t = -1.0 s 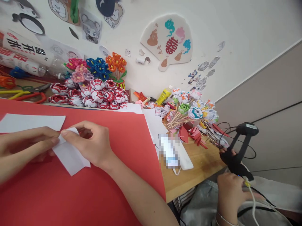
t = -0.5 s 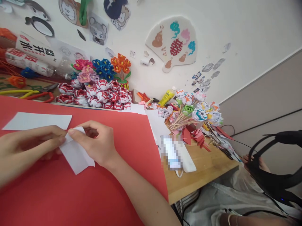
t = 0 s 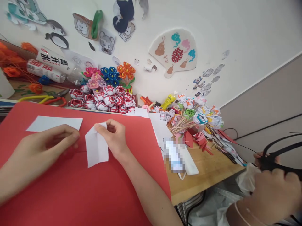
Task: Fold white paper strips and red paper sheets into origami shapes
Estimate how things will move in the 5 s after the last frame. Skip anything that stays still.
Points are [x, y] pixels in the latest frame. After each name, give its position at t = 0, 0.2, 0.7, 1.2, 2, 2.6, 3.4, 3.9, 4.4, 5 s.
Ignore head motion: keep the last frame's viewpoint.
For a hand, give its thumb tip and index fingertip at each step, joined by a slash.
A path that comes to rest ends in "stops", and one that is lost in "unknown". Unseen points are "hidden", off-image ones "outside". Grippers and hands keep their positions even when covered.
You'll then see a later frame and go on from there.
white paper strip: [97, 146] [94, 149] [81, 149] [84, 148] [86, 135] [86, 141] [81, 134] [68, 160] [76, 153] [73, 157]
left hand: [79, 135]/[77, 138] [81, 135]/[81, 136] [73, 132]/[73, 137] [73, 135]/[71, 140] [78, 137]/[82, 135] [74, 132]/[75, 128] [71, 131]/[64, 132] [81, 137]/[81, 136] [84, 139]/[83, 139] [79, 138]/[82, 141]
right hand: [94, 125]/[101, 130] [86, 130]/[98, 135] [79, 135]/[84, 138] [76, 137]/[79, 137] [85, 134]/[87, 135] [83, 137]/[82, 137] [88, 132]/[92, 127] [80, 140]/[84, 125] [84, 135]/[88, 131] [86, 134]/[89, 135]

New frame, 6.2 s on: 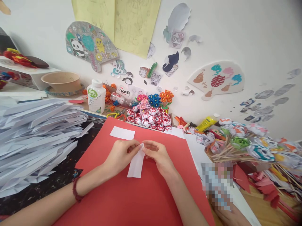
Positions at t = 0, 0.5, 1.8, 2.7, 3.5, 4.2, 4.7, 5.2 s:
white paper strip: [136, 162] [135, 165] [135, 170] [137, 162] [135, 159] [139, 148] [141, 145] [139, 156]
left hand: [141, 146]/[141, 150] [142, 146]/[140, 149] [142, 147]/[140, 152] [142, 148]/[139, 152] [140, 145]/[138, 150] [139, 143]/[135, 148] [135, 140]/[129, 144] [139, 143]/[137, 144]
right hand: [143, 148]/[143, 144] [143, 154]/[145, 151] [141, 156]/[144, 157] [143, 148]/[147, 152] [146, 146]/[144, 149] [147, 143]/[149, 149] [148, 144]/[147, 134] [141, 151]/[142, 151]

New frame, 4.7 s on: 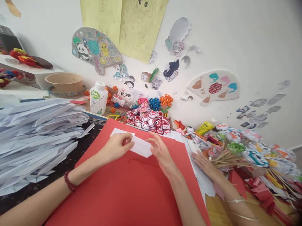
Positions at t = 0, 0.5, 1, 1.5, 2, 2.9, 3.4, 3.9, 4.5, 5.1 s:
white paper strip: [141, 147] [138, 158] [138, 161] [143, 157] [142, 158] [144, 160] [145, 161] [146, 159] [144, 151] [141, 140]
left hand: [135, 142]/[129, 146] [139, 145]/[137, 146] [137, 147]/[137, 149] [142, 144]/[140, 148] [144, 147]/[139, 150] [142, 148]/[140, 152] [142, 146]/[141, 151] [142, 146]/[137, 154] [141, 145]/[137, 147] [145, 150]/[141, 154]
right hand: [148, 146]/[147, 136] [141, 153]/[142, 153] [141, 150]/[137, 150] [142, 150]/[140, 150] [140, 153]/[139, 155] [141, 151]/[140, 156] [141, 153]/[140, 156] [143, 149]/[143, 155] [143, 149]/[144, 143] [146, 146]/[145, 149]

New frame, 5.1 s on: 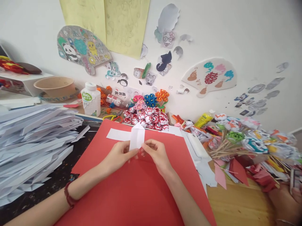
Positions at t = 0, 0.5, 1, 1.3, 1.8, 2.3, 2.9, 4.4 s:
white paper strip: [137, 138] [145, 139] [141, 138] [140, 138] [141, 136] [141, 138] [145, 137] [144, 141]
left hand: [142, 148]/[139, 152] [135, 150]/[139, 143] [134, 151]/[138, 152] [136, 148]/[137, 152] [137, 143]/[133, 139] [139, 145]/[129, 151] [139, 145]/[137, 150] [139, 147]/[135, 156]
right hand: [141, 144]/[141, 148] [144, 145]/[147, 152] [144, 144]/[144, 149] [143, 145]/[141, 149] [141, 147]/[140, 146] [137, 151]/[135, 150] [139, 149]/[138, 149] [140, 150]/[138, 152]

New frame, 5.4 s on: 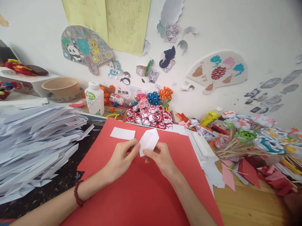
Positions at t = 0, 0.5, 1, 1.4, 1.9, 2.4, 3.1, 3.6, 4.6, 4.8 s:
white paper strip: [149, 142] [146, 147] [141, 158] stops
left hand: [140, 143]/[135, 155] [141, 144]/[138, 148] [136, 154]/[135, 155] [136, 151]/[138, 152] [135, 153]/[140, 156] [136, 157]/[138, 158] [133, 160]/[138, 160] [134, 160]/[135, 160] [132, 156]/[132, 159] [131, 158]/[141, 159]
right hand: [142, 149]/[142, 152] [150, 139]/[150, 144] [147, 155]/[148, 159] [148, 153]/[147, 154] [151, 154]/[146, 156] [151, 154]/[147, 159] [157, 159]/[147, 158] [150, 165]/[147, 157] [148, 158]/[151, 162] [149, 158]/[154, 159]

